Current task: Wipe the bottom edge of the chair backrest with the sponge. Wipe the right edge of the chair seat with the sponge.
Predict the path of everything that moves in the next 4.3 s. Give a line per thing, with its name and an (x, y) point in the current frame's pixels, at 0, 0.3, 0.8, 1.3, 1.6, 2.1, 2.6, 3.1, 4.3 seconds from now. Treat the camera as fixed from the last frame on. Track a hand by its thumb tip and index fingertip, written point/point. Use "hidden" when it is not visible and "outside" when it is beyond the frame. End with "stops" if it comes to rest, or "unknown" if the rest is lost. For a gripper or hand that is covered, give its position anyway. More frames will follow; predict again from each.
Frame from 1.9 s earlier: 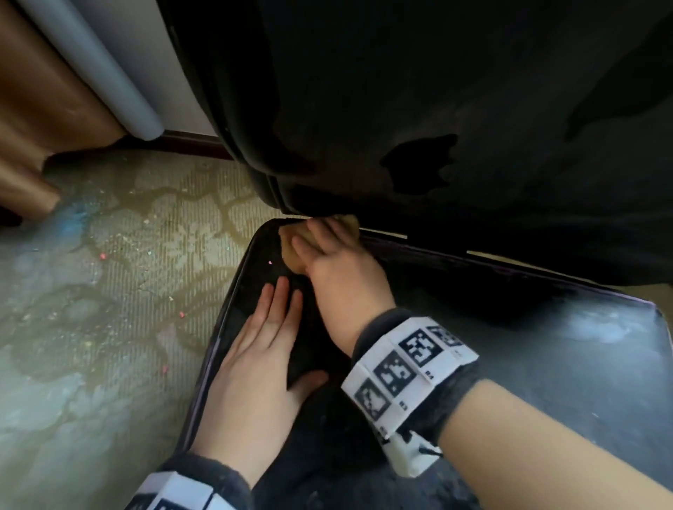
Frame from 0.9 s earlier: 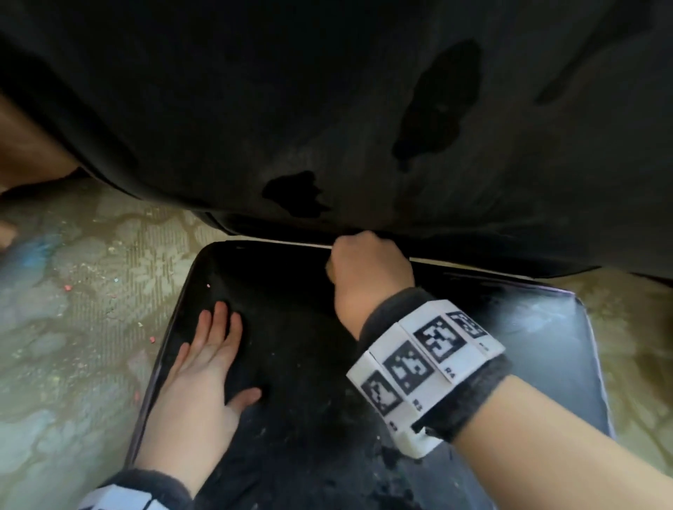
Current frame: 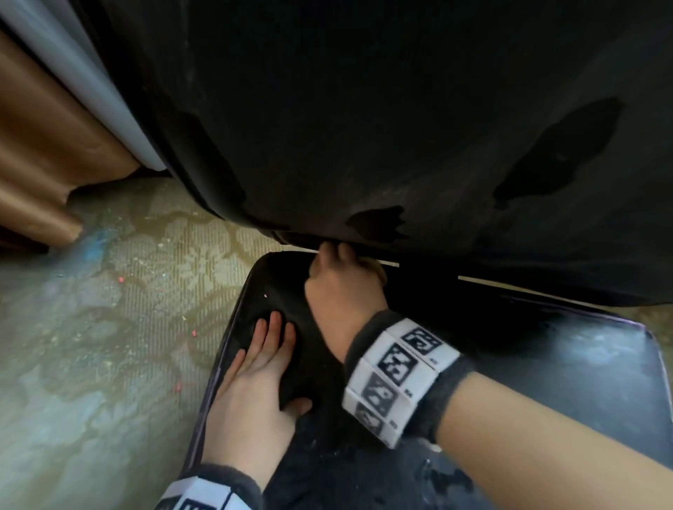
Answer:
tan sponge cloth: (371, 269) (375, 274) (511, 304) (568, 315) (541, 311) (618, 332) outside outside outside
left hand: (315, 381)/(286, 305) (321, 378)/(289, 294) (391, 408)/(364, 299) (452, 421)/(447, 314) (446, 421)/(442, 314) (554, 424)/(563, 316) (583, 459)/(598, 343) (643, 467)/(670, 357) outside
right hand: (326, 271)/(328, 275) (386, 283)/(371, 268) (535, 332)/(504, 306) (591, 330)/(561, 300) (577, 339)/(537, 325) (621, 346)/(611, 318) outside/(668, 327) outside outside

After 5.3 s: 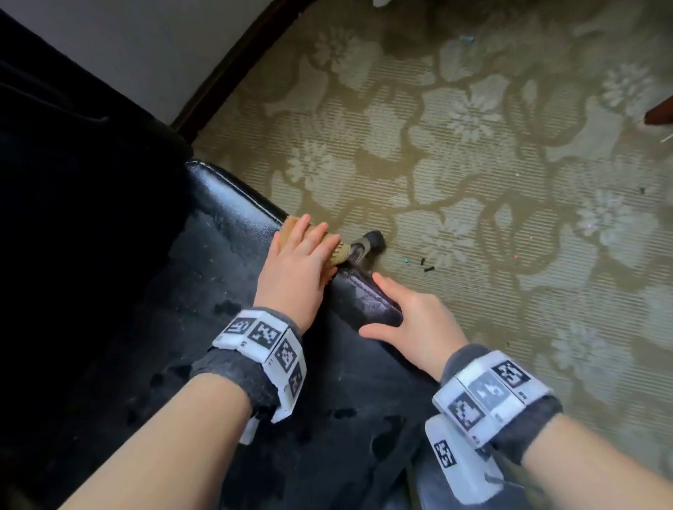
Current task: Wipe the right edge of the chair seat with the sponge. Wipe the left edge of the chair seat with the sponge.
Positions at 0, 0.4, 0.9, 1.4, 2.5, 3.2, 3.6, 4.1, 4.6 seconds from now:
tan sponge cloth: (313, 242) (383, 303) (415, 327) (460, 363) (449, 366) (470, 371) (232, 415) outside (113, 496)
left hand: (329, 271)/(331, 252) (392, 325)/(391, 310) (417, 344)/(416, 329) (462, 396)/(455, 301) (379, 380)/(378, 293) (379, 373)/(374, 286) (252, 453)/(172, 429) outside (165, 476)/(130, 475)
right hand: (358, 330)/(371, 265) (399, 373)/(405, 318) (438, 392)/(442, 332) (454, 402)/(456, 329) (452, 372)/(446, 335) (473, 372)/(472, 349) (251, 408)/(218, 384) outside (122, 435)/(76, 435)

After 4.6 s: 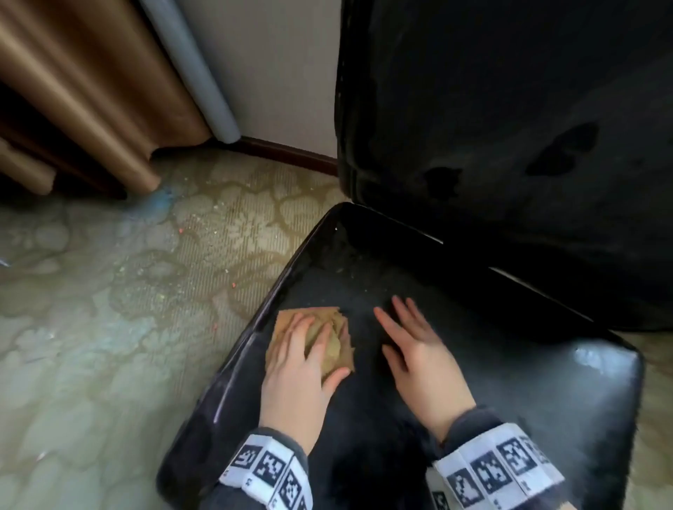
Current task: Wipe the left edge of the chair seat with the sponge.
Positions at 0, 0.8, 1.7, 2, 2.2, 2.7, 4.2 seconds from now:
tan sponge cloth: (313, 339) (316, 229) (333, 224) (284, 285) (262, 277) (238, 365) (152, 476)
left hand: (348, 392)/(330, 348) (311, 246)/(313, 208) (324, 242)/(333, 206) (272, 307)/(291, 270) (253, 294)/(269, 254) (228, 393)/(245, 349) (158, 496)/(154, 460)
right hand: (385, 347)/(376, 305) (351, 262)/(354, 243) (344, 245)/(340, 220) (344, 242)/(338, 210) (332, 242)/(334, 205) (286, 287)/(280, 254) (288, 291)/(282, 259)

